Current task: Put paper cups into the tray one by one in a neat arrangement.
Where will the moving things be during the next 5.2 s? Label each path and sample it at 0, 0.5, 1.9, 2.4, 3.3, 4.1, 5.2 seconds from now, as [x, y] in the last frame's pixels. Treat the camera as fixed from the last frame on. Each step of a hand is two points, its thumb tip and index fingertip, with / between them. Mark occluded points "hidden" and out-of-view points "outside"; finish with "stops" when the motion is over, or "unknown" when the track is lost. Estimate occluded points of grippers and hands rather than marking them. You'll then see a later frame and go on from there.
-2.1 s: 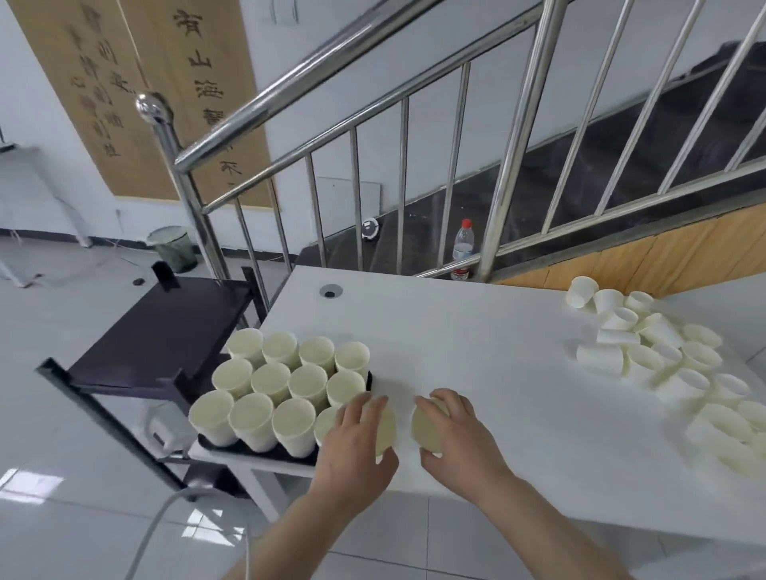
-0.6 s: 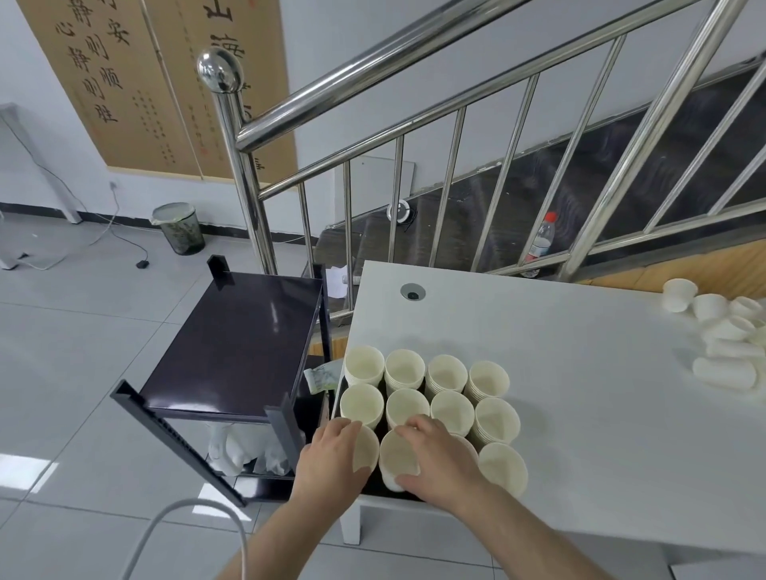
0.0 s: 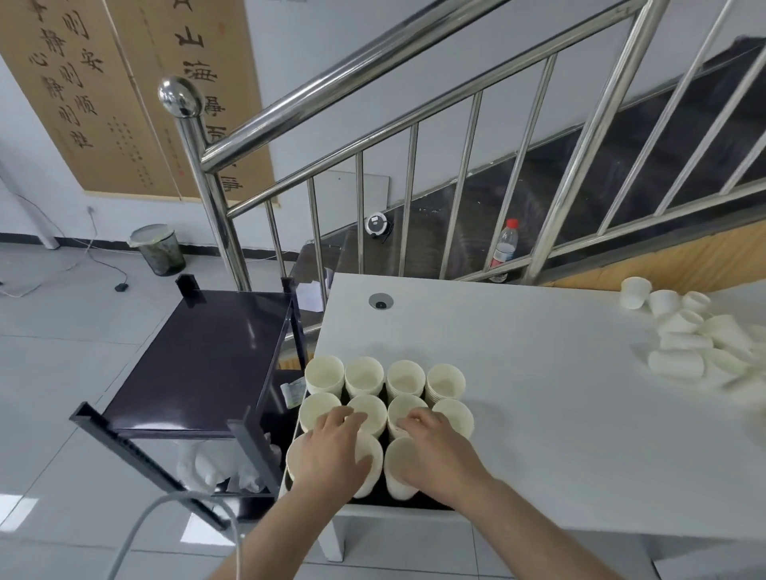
white paper cup: [676, 365] [676, 365] [676, 365] [671, 366] [656, 367] [665, 369] [670, 382]
white paper cup: [722, 367] [722, 367] [722, 367] [722, 367] [720, 368] [694, 382] [698, 398]
left hand: [372, 444]/[368, 399] [577, 476]/[566, 430] [691, 372]/[676, 344] [682, 373]/[665, 350] [667, 375]/[653, 342] [677, 375]/[669, 341] [682, 388]/[674, 352]
right hand: [404, 460]/[394, 415] [601, 490]/[590, 437] [734, 381]/[725, 361] [723, 370]/[715, 350] [725, 365]/[718, 356] [704, 384]/[697, 351] [710, 395]/[701, 364]

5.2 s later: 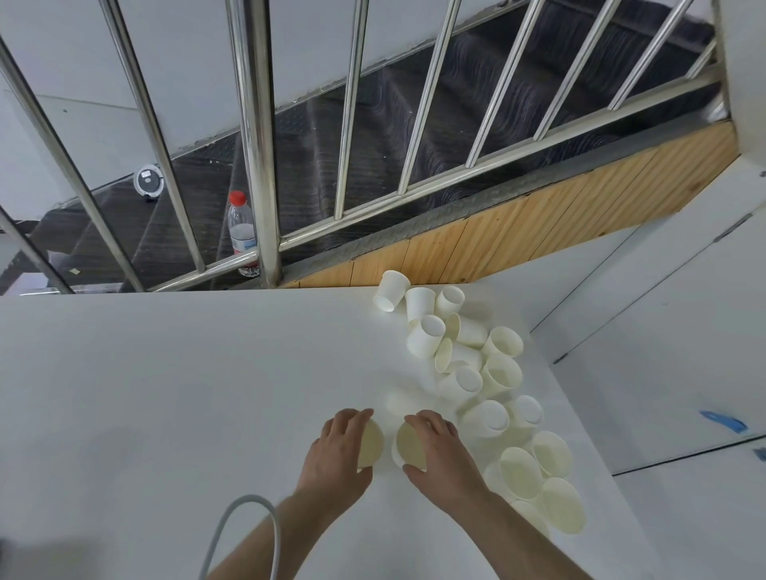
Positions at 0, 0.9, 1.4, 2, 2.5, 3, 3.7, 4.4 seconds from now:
white paper cup: [365, 442] [352, 485] outside outside outside outside outside outside
white paper cup: [410, 445] [408, 479] outside outside outside outside outside outside
left hand: [368, 458]/[370, 403] [353, 496]/[356, 432] outside/[240, 546] outside outside outside outside outside
right hand: [404, 458]/[406, 410] [401, 489]/[401, 434] outside/[320, 522] outside outside outside outside outside

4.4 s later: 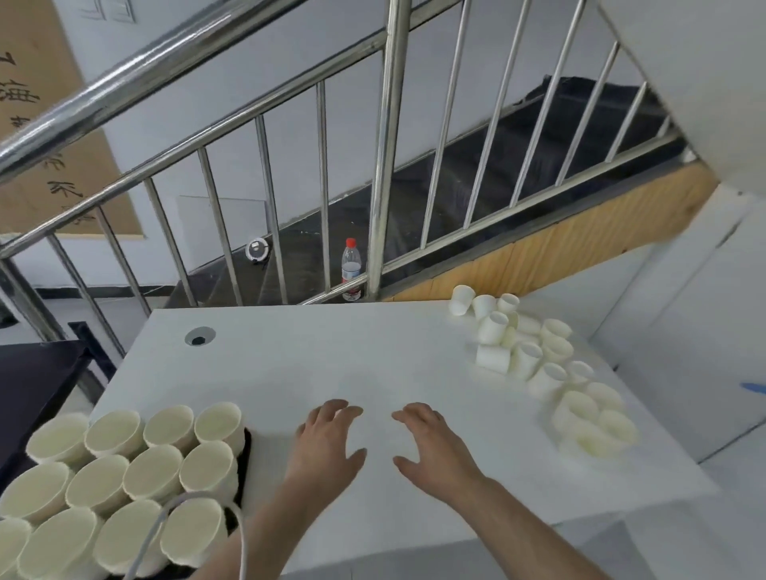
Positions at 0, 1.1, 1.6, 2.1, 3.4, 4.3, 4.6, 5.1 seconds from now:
white paper cup: [493, 358] [493, 358] [488, 347] [473, 350] [439, 323] [435, 335] [438, 335] [446, 329]
white paper cup: [461, 300] [461, 300] [461, 300] [461, 300] [457, 300] [456, 329] [457, 330] [467, 325]
left hand: [366, 440]/[361, 399] [486, 363]/[479, 341] [477, 355]/[470, 336] [480, 356]/[465, 330] [446, 326]/[434, 301] [442, 339]/[430, 312] [443, 339]/[431, 312] [450, 336]/[440, 305]
right hand: [392, 449]/[391, 404] [514, 370]/[514, 350] [504, 351]/[508, 349] [481, 353]/[472, 353] [457, 308]/[460, 287] [457, 350]/[456, 326] [453, 335]/[446, 313] [466, 333]/[456, 308]

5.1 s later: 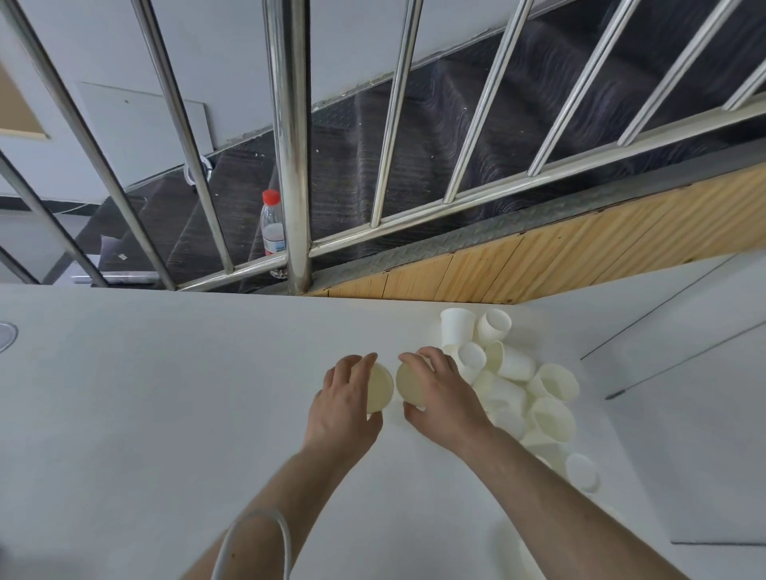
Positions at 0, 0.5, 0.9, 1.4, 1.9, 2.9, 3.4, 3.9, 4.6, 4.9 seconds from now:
white paper cup: [376, 387] [331, 534] outside outside outside outside outside outside outside outside
white paper cup: [413, 383] [402, 515] outside outside outside outside outside outside outside outside
left hand: [378, 406]/[371, 347] [333, 557]/[331, 471] outside outside outside outside outside outside outside outside
right hand: [409, 399]/[401, 351] [392, 533]/[390, 458] outside outside outside outside outside outside outside outside

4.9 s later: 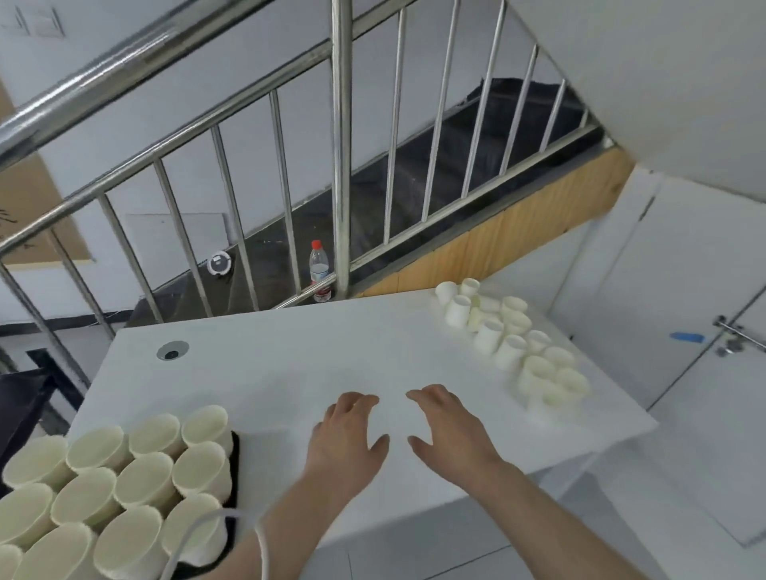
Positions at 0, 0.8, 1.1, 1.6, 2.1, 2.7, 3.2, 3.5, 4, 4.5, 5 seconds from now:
white paper cup: [458, 311] [458, 311] [458, 311] [458, 311] [457, 313] [441, 308] [419, 317] stops
white paper cup: [446, 293] [446, 293] [446, 293] [446, 293] [446, 293] [446, 293] [449, 293] [447, 296] [436, 300] [437, 312] [437, 314]
left hand: [387, 423]/[377, 387] [468, 340]/[457, 319] [459, 319]/[450, 300] [453, 304]/[442, 285] [453, 305]/[438, 285] [449, 309]/[434, 291] [429, 314]/[418, 292] [426, 316]/[418, 296] [427, 315]/[419, 295] [429, 319]/[419, 295] [422, 316]/[414, 292]
right hand: [408, 427]/[407, 382] [498, 356]/[496, 328] [491, 326]/[490, 304] [469, 307]/[468, 291] [458, 303]/[451, 293] [447, 292]/[442, 285] [449, 293]/[448, 279] [445, 296]/[444, 280] [441, 297]/[443, 302] [440, 318]/[430, 292] [442, 315]/[428, 294]

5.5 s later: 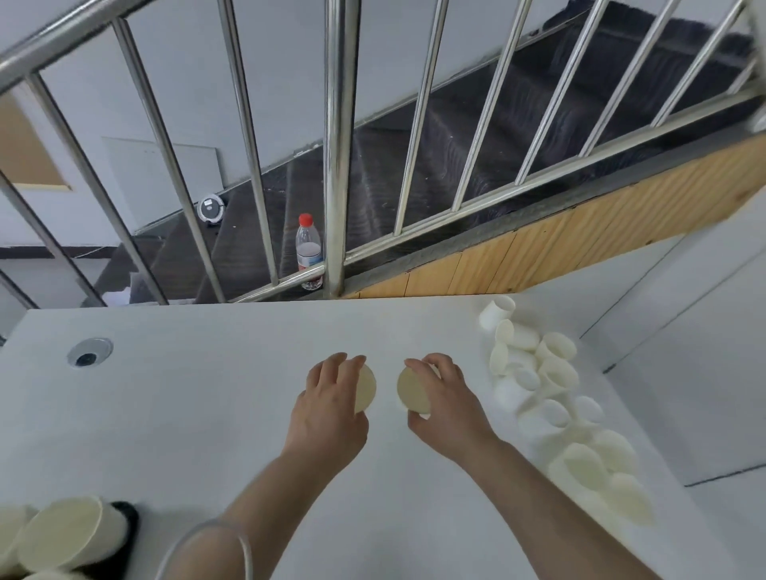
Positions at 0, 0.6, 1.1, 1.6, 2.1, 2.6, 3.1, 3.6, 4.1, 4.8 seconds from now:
white paper cup: [359, 387] [237, 517] outside outside outside outside outside outside hidden hidden
white paper cup: [414, 390] [341, 481] [235, 543] outside outside outside outside outside outside hidden
left hand: [360, 403]/[361, 346] [254, 519]/[258, 437] outside/[103, 517] outside outside outside outside outside/[18, 493] outside/[353, 520] [446, 404]/[442, 364]
right hand: [413, 406]/[407, 356] [329, 513]/[326, 435] outside/[210, 497] outside outside outside outside outside/[99, 491] outside/[415, 532] [486, 423]/[497, 381]

